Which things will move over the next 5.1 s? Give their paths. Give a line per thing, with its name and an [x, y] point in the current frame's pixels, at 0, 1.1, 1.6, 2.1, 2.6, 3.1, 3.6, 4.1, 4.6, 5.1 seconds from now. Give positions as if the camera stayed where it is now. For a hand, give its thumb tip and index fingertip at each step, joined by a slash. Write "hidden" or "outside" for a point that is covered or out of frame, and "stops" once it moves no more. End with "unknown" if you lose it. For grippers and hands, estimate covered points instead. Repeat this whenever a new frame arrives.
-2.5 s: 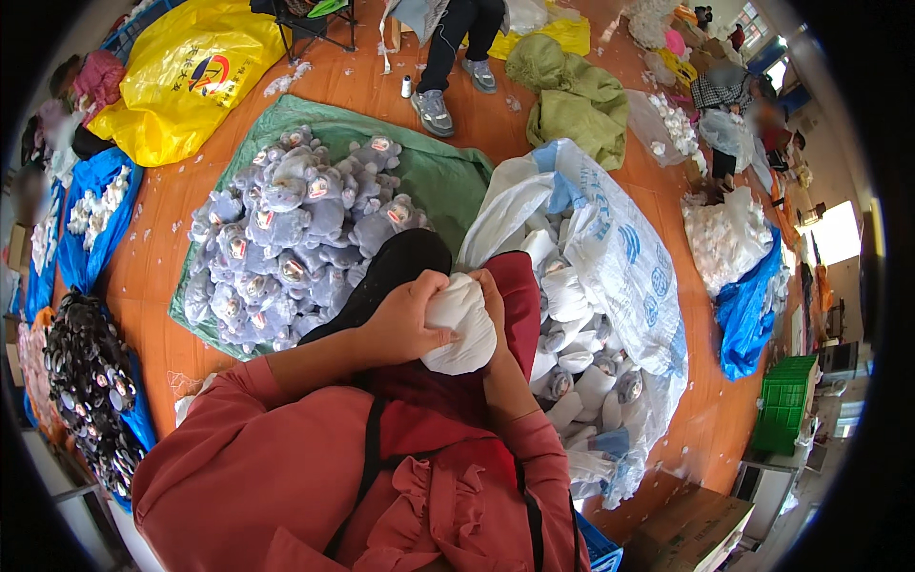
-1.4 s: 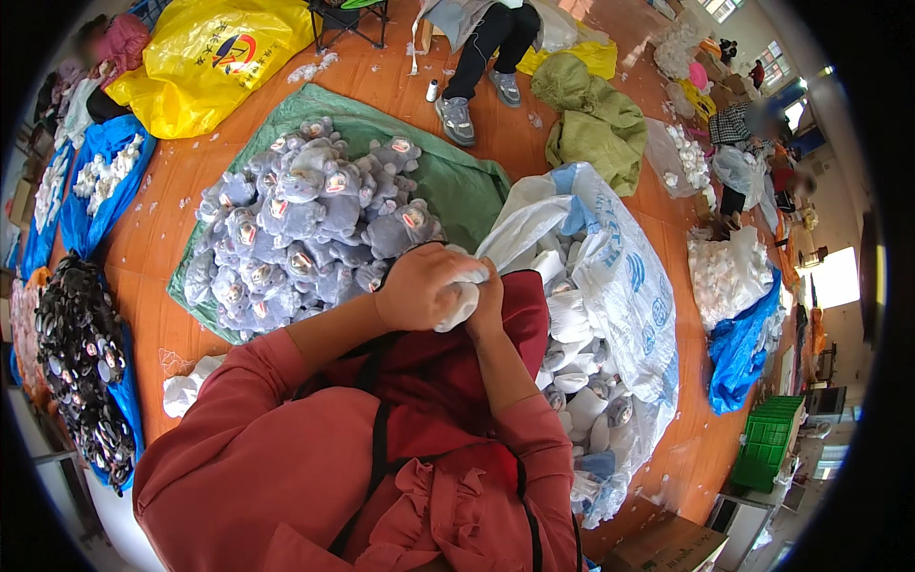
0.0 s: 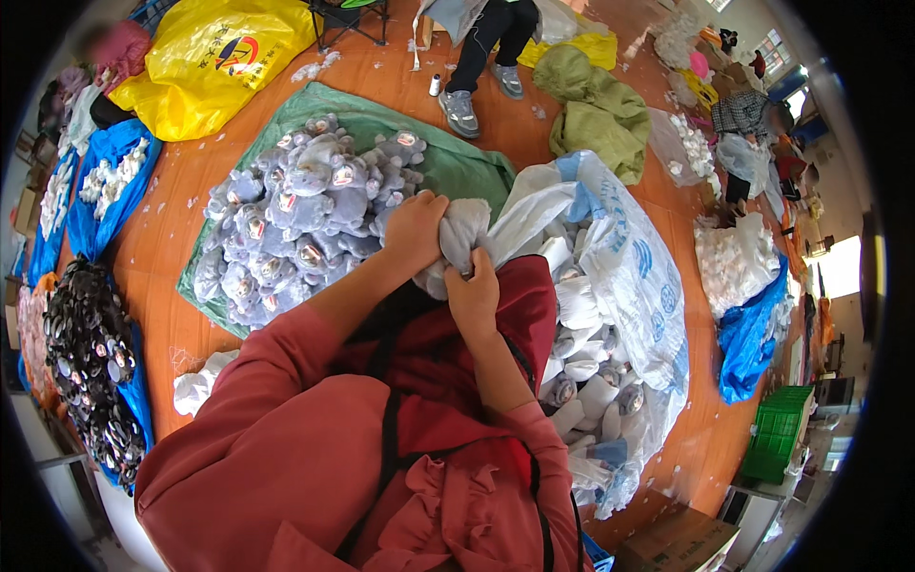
grey plush doll with white lining: [457, 240] [433, 285] [432, 292] [431, 304] [441, 265] [439, 253] [443, 256] [446, 252] [439, 271] [465, 280]
left hand: [444, 229]/[443, 206] [419, 287]/[428, 283] [398, 279]/[399, 278] [411, 276]/[432, 261] [408, 248]/[430, 221] [427, 250]/[442, 225] [436, 260]/[451, 244] [449, 264]/[451, 256] [454, 216]/[457, 213] [460, 290]/[473, 238]
right hand: [453, 269]/[464, 260] [471, 305]/[484, 300] [500, 304]/[501, 298] [482, 296]/[481, 291] [519, 276]/[518, 272] [462, 280]/[475, 267] [487, 271]/[498, 265] [483, 275]/[489, 257] [511, 309]/[508, 246] [470, 327]/[487, 266]

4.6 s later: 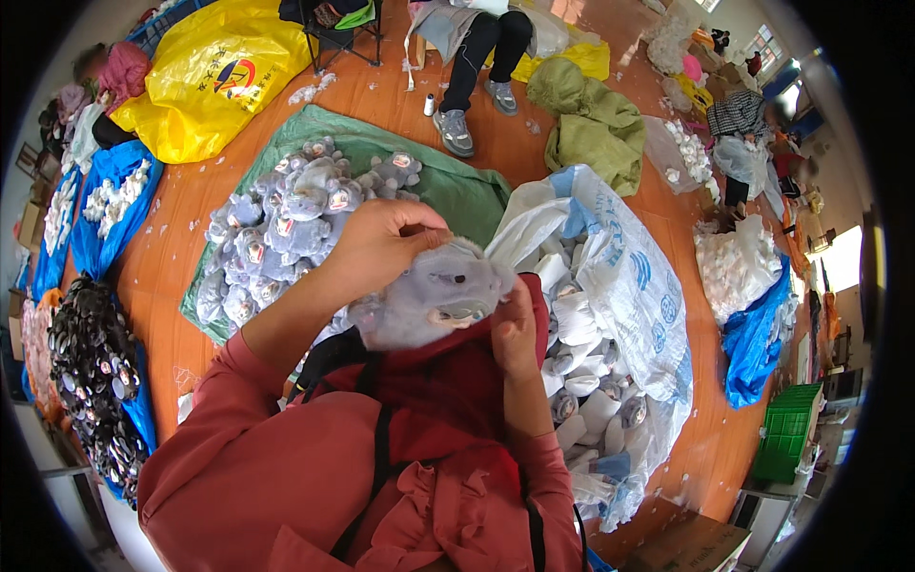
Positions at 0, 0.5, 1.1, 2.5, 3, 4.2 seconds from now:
grey plush doll with white lining: [433, 293] [459, 300] [466, 299] [441, 250] [491, 254] [407, 235]
left hand: [440, 242]/[443, 239] [447, 315]/[460, 262] [447, 299]/[448, 270] [406, 218]/[414, 209] [484, 278]/[482, 249] [362, 269]/[367, 251]
right hand: [499, 331]/[497, 268] [461, 349]/[478, 289] [479, 338]/[489, 297] [479, 296]/[478, 291] [484, 295]/[499, 269] [527, 406]/[533, 407]

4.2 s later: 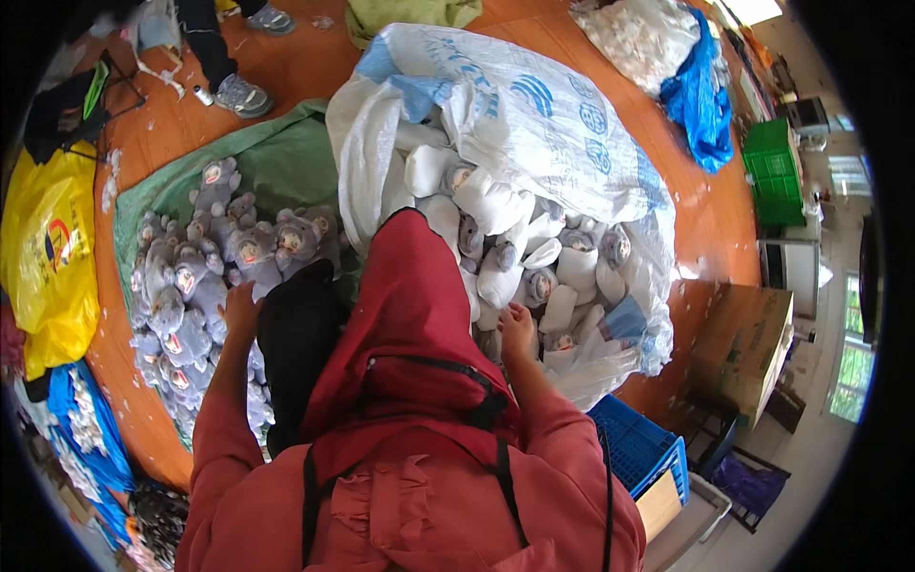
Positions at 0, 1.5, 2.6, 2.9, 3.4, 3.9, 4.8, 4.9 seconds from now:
grey plush doll with white lining: hidden [398, 357] [356, 424] [361, 421] [377, 406] [390, 373] [347, 389] [343, 385]
left hand: [259, 303]/[251, 283] [360, 391]/[379, 372] [343, 447]/[355, 365] [359, 426]/[363, 375] [371, 400]/[357, 368] [397, 406]/[350, 349] [339, 382]/[337, 355] [334, 375]/[329, 349]
right hand: [501, 308]/[509, 302] [442, 310]/[429, 298] [388, 390]/[378, 371] [381, 386]/[376, 374] [376, 362]/[370, 350] [365, 335]/[358, 315] [371, 395]/[338, 347] [356, 393]/[336, 345]

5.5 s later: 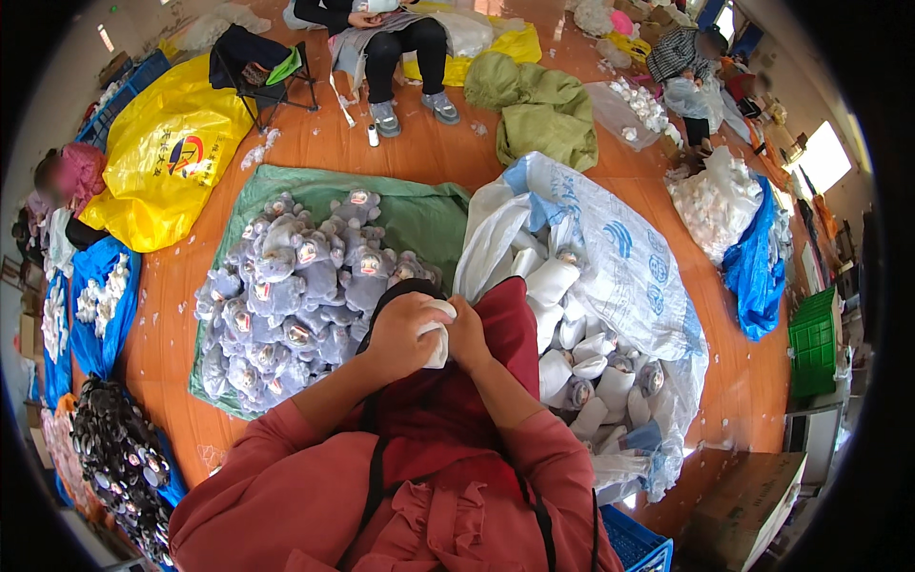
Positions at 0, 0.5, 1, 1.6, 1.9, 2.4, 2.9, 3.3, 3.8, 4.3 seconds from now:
grey plush doll with white lining: [435, 333] [433, 322] [421, 312] [417, 310] [418, 325] [399, 322] [402, 329] [401, 335] stops
left hand: [438, 331]/[444, 318] [441, 361]/[448, 325] [408, 322]/[405, 285] [403, 298]/[403, 276] [395, 330]/[401, 297] [374, 309]/[372, 301] [389, 341]/[399, 322] [382, 330]/[386, 319] [387, 338]/[402, 326] [389, 338]/[396, 330]
right hand: [432, 319]/[442, 314] [431, 317]/[442, 310] [432, 324]/[437, 301] [431, 317]/[444, 308] [433, 321]/[435, 309] [418, 350]/[416, 344] [431, 334]/[429, 328] [428, 341]/[427, 335] [405, 364]/[408, 360] [426, 361]/[431, 364]

